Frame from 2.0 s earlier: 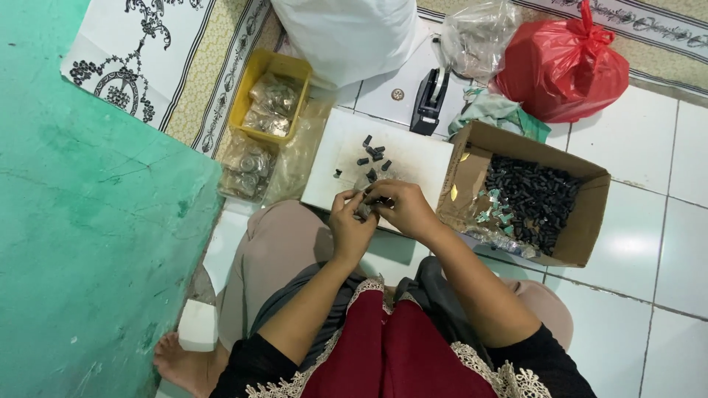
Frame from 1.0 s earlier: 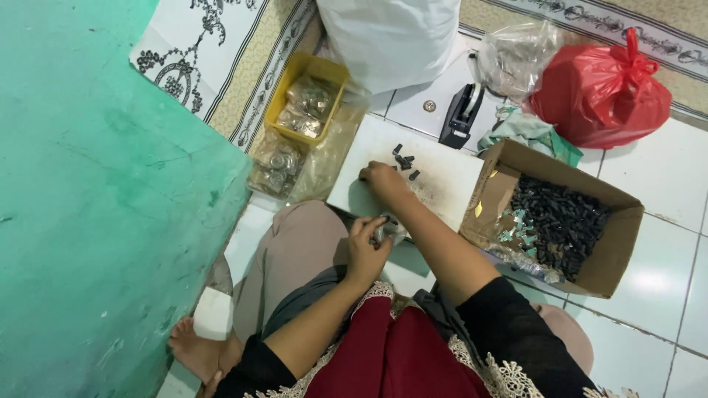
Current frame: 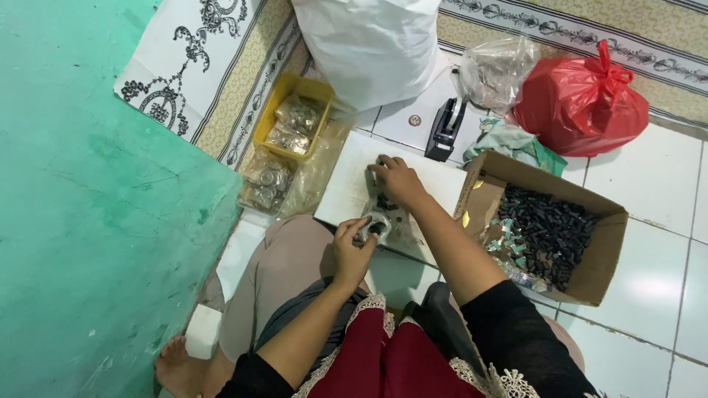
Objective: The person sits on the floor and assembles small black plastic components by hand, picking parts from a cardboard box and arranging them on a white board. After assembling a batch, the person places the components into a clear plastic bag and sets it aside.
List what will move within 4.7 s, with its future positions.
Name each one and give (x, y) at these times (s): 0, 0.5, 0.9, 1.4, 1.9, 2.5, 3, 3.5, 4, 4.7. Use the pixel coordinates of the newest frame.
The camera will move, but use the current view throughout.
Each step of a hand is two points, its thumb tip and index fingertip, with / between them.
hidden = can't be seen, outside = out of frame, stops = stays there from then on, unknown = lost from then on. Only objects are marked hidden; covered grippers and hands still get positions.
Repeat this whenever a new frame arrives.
bunch of small black plastic parts: (382, 177) (388, 186) (388, 188) (390, 191) (389, 189) (384, 185) (385, 192) (377, 192) (389, 197) (388, 206)
left hand: (374, 236)/(370, 220) (377, 237)/(372, 221) (378, 238)/(373, 221) (377, 241)/(373, 224) (376, 238)/(372, 221) (377, 227)/(371, 211) (365, 235)/(360, 217) (364, 235)/(360, 217) (370, 226)/(366, 215) (384, 217)/(374, 196)
right hand: (382, 181)/(372, 169) (391, 200)/(386, 189) (393, 212)/(388, 189) (392, 210)/(391, 191) (395, 202)/(396, 192) (387, 224)/(383, 213) (388, 182)/(384, 174) (379, 190)/(374, 179) (389, 196)/(383, 189) (387, 209)/(378, 201)

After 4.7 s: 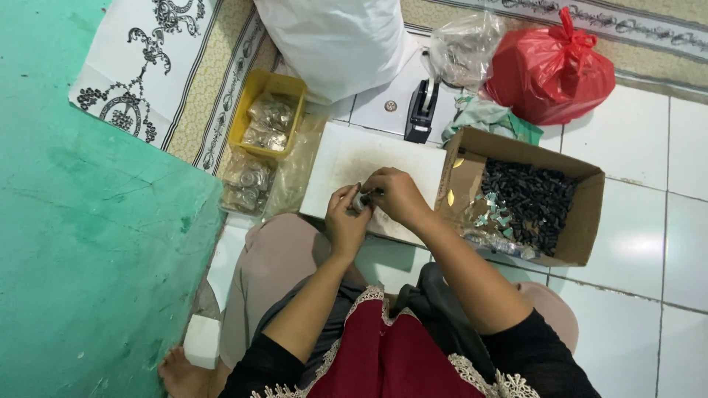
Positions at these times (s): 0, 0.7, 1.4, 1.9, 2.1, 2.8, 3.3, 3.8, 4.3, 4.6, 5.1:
small clear plastic bag: (360, 202) (344, 216) (362, 205) (360, 206) (354, 204) (343, 212) (353, 215) (351, 218) (368, 216) (388, 206) (387, 201)
left hand: (371, 206)/(359, 186) (335, 229)/(331, 213) (362, 212)/(353, 197) (369, 214)/(352, 191) (364, 210)/(349, 188) (347, 224)/(331, 201) (356, 230)/(343, 203) (356, 232)/(342, 205) (376, 227)/(365, 201) (393, 218)/(385, 193) (392, 202)/(390, 182)
right hand: (373, 197)/(363, 190) (377, 198)/(366, 190) (389, 201)/(385, 191) (379, 183)/(387, 171) (362, 196)/(363, 183) (386, 206)/(380, 198) (359, 204)/(355, 199) (357, 207)/(356, 203) (429, 196)/(431, 187) (492, 193)/(497, 186) (402, 196)/(396, 187)

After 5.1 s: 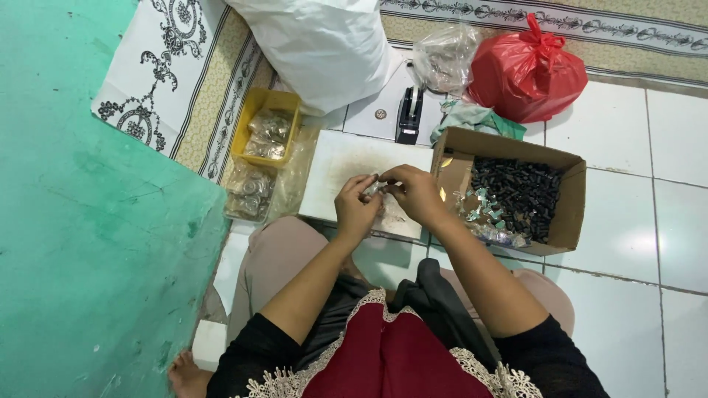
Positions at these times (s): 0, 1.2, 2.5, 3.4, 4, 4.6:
small clear plastic bag: (374, 192) (373, 205) (384, 203) (380, 201) (379, 205) (377, 209)
left hand: (379, 193)/(376, 175) (365, 197)/(364, 193) (389, 168)/(377, 165) (365, 173)/(375, 172) (376, 179)/(370, 172) (365, 190)/(373, 184)
right hand: (388, 187)/(381, 178) (393, 189)/(397, 176) (390, 158)/(391, 151) (388, 171)/(393, 153) (388, 184)/(391, 172) (399, 196)/(386, 184)

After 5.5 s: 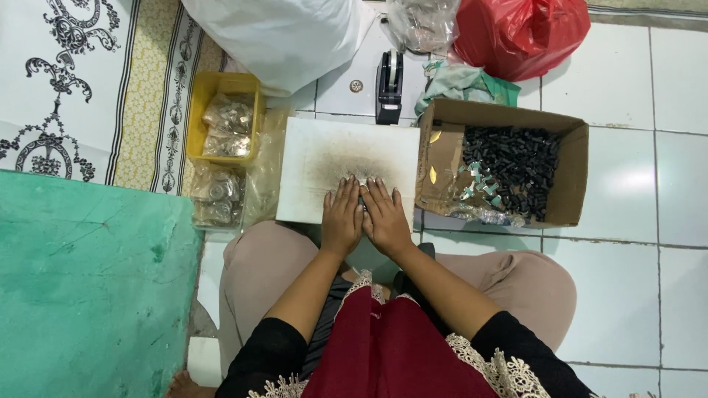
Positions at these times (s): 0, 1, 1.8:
right hand: (364, 211)/(360, 187) (364, 209)/(364, 183) (397, 93)/(399, 93)

